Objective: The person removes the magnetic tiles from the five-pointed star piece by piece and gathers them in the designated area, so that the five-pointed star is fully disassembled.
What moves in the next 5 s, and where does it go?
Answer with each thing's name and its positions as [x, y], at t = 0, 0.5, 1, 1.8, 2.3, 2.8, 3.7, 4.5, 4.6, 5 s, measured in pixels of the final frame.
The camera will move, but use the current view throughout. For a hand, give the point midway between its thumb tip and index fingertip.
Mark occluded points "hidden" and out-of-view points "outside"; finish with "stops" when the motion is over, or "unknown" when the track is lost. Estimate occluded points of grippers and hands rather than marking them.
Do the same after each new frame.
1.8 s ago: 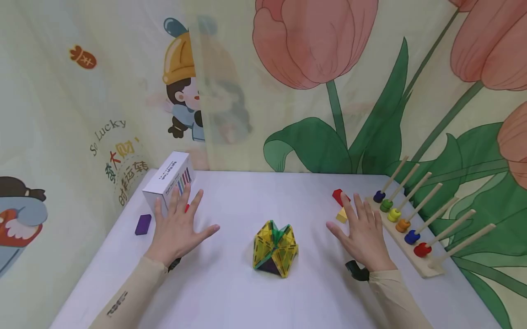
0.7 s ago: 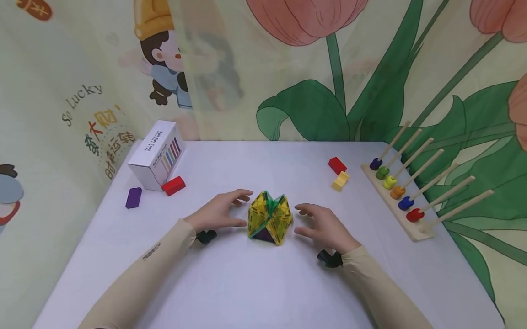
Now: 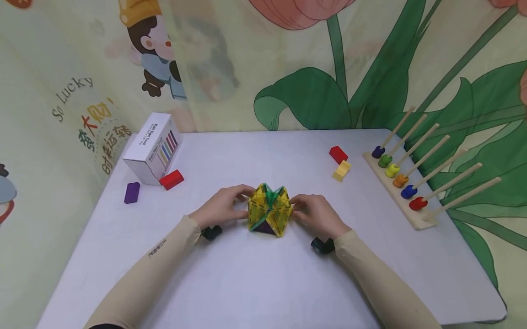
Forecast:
yellow triangular magnetic tile: [277, 221] [278, 216] [277, 214] [277, 214] [277, 212] [278, 211] [278, 210] [278, 212] [278, 213] [292, 221]
left hand: [252, 204] [248, 204] [244, 206] [258, 215] [260, 213] [260, 216] stops
right hand: [289, 211] [285, 202] [296, 204] [274, 224] [272, 223] [276, 226] [278, 225] [280, 228] [281, 229] [295, 233]

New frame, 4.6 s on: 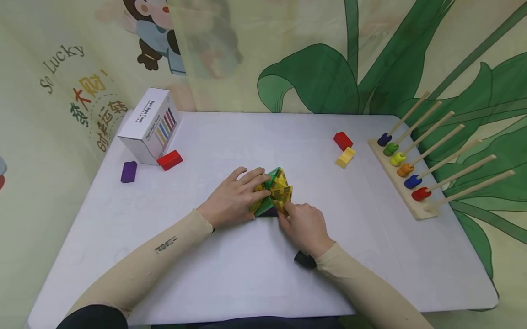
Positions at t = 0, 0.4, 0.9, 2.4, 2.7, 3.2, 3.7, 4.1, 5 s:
yellow triangular magnetic tile: [280, 200] [293, 209] [340, 198] [339, 194] stops
green triangular magnetic tile: [265, 205] [265, 205] [265, 205] [268, 206] [272, 210] [305, 215] [318, 216] stops
right hand: [281, 216] [296, 220] [344, 209] [266, 217] [274, 223] [312, 222] [329, 219] [275, 212] [266, 204]

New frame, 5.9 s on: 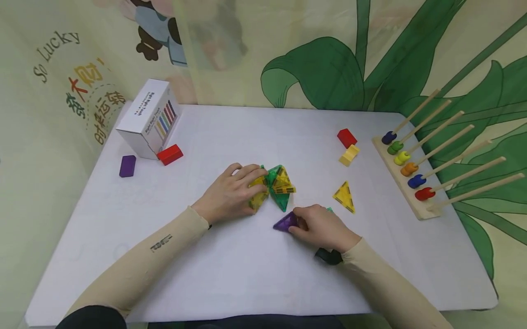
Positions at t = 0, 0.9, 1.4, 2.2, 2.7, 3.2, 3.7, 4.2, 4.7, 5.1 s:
purple triangular magnetic tile: [287, 222] [311, 174] stops
yellow triangular magnetic tile: hidden hidden hidden hidden [257, 196] [257, 193] [254, 197] [255, 201] [253, 195] [259, 184]
left hand: [259, 199] [258, 200] [259, 200] [258, 200] [259, 201] [256, 197] [256, 199] [252, 190] [248, 189] [242, 190]
right hand: [293, 229] [318, 176] [302, 190] [296, 183] [269, 220] [254, 206] [256, 206] [258, 208] [256, 206] [257, 198]

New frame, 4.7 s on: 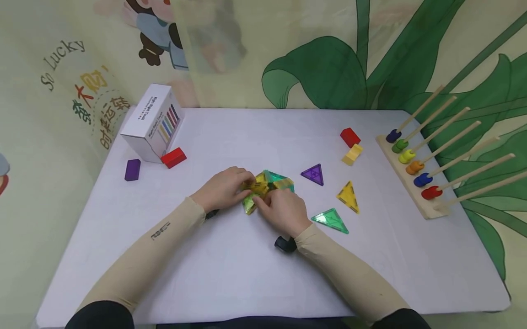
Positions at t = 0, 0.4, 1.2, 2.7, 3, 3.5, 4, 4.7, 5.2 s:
yellow triangular magnetic tile: [256, 196] [261, 185] [254, 185] [268, 240] [261, 245] stops
light green triangular magnetic tile: [249, 206] [249, 206] [249, 206] [249, 206] [249, 206] [253, 197] stops
yellow triangular magnetic tile: [256, 186] [251, 181] [244, 185] stops
left hand: [251, 190] [245, 191] [240, 198] [243, 196] [242, 192] [240, 196] [245, 193] [245, 196] [239, 194]
right hand: [259, 207] [259, 199] [257, 197] [272, 245] [262, 224] [248, 197] stops

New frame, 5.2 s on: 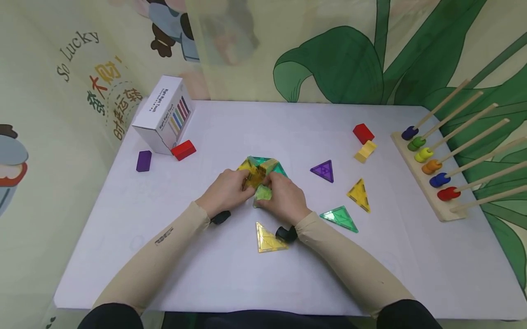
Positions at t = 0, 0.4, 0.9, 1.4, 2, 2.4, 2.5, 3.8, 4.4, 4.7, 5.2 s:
light green triangular magnetic tile: [263, 194] [264, 198] [245, 206] [233, 220] stops
yellow triangular magnetic tile: [254, 179] [248, 183] [223, 185] [216, 186] [224, 188] [228, 190] [219, 189] [195, 208] stops
yellow triangular magnetic tile: [258, 176] [251, 182] [223, 187] [213, 189] [232, 188] [245, 201] [258, 206] [298, 213] stops
yellow triangular magnetic tile: [245, 166] [245, 166] [245, 166] [245, 166] [245, 166] [245, 166] [245, 166] [248, 175] [248, 192] [258, 192] [258, 190]
green triangular magnetic tile: hidden [252, 165] [252, 165] [252, 165] [252, 165] [252, 165] [252, 165] [254, 166] [246, 175] [250, 178] [250, 183]
green triangular magnetic tile: [278, 169] [278, 169] [278, 169] [278, 169] [278, 169] [278, 169] [278, 169] [281, 170] [254, 158] [237, 163] [236, 163]
yellow triangular magnetic tile: [269, 165] [269, 165] [269, 165] [269, 165] [269, 165] [269, 165] [269, 165] [268, 167] [247, 163] stops
left hand: [247, 189] [242, 194] [220, 189] [218, 192] [230, 193] [228, 193] [219, 190] [252, 166] [240, 182] [246, 189] [244, 188]
right hand: [259, 195] [260, 194] [241, 204] [227, 193] [247, 189] [255, 198] [264, 201] [278, 189] [262, 185] [253, 190] [253, 191]

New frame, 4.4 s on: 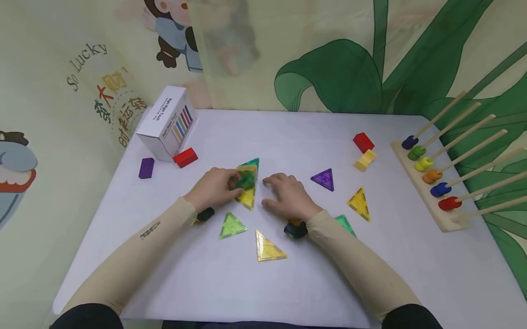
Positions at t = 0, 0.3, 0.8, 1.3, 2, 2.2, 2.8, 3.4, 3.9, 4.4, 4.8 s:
yellow triangular magnetic tile: [247, 198] [257, 199] [257, 197] [258, 195] [259, 189] [259, 189] [260, 188] [270, 183] [269, 183] [263, 190] [259, 195]
green triangular magnetic tile: [245, 182] [249, 185] [250, 190] [252, 185] [254, 181] [253, 181] [255, 182] [266, 178] [264, 178] [264, 191] [268, 193]
green triangular magnetic tile: [252, 165] [235, 171] [235, 171] [240, 169] [236, 168] [236, 167] [240, 164] stops
left hand: [240, 188] [246, 196] [243, 194] [249, 196] [248, 191] [248, 189] [242, 182] [244, 184] [262, 185] [259, 185] [258, 193]
right hand: [261, 192] [253, 197] [253, 198] [254, 196] [250, 191] [250, 191] [253, 190] [261, 184] [257, 181] [259, 186] [263, 192]

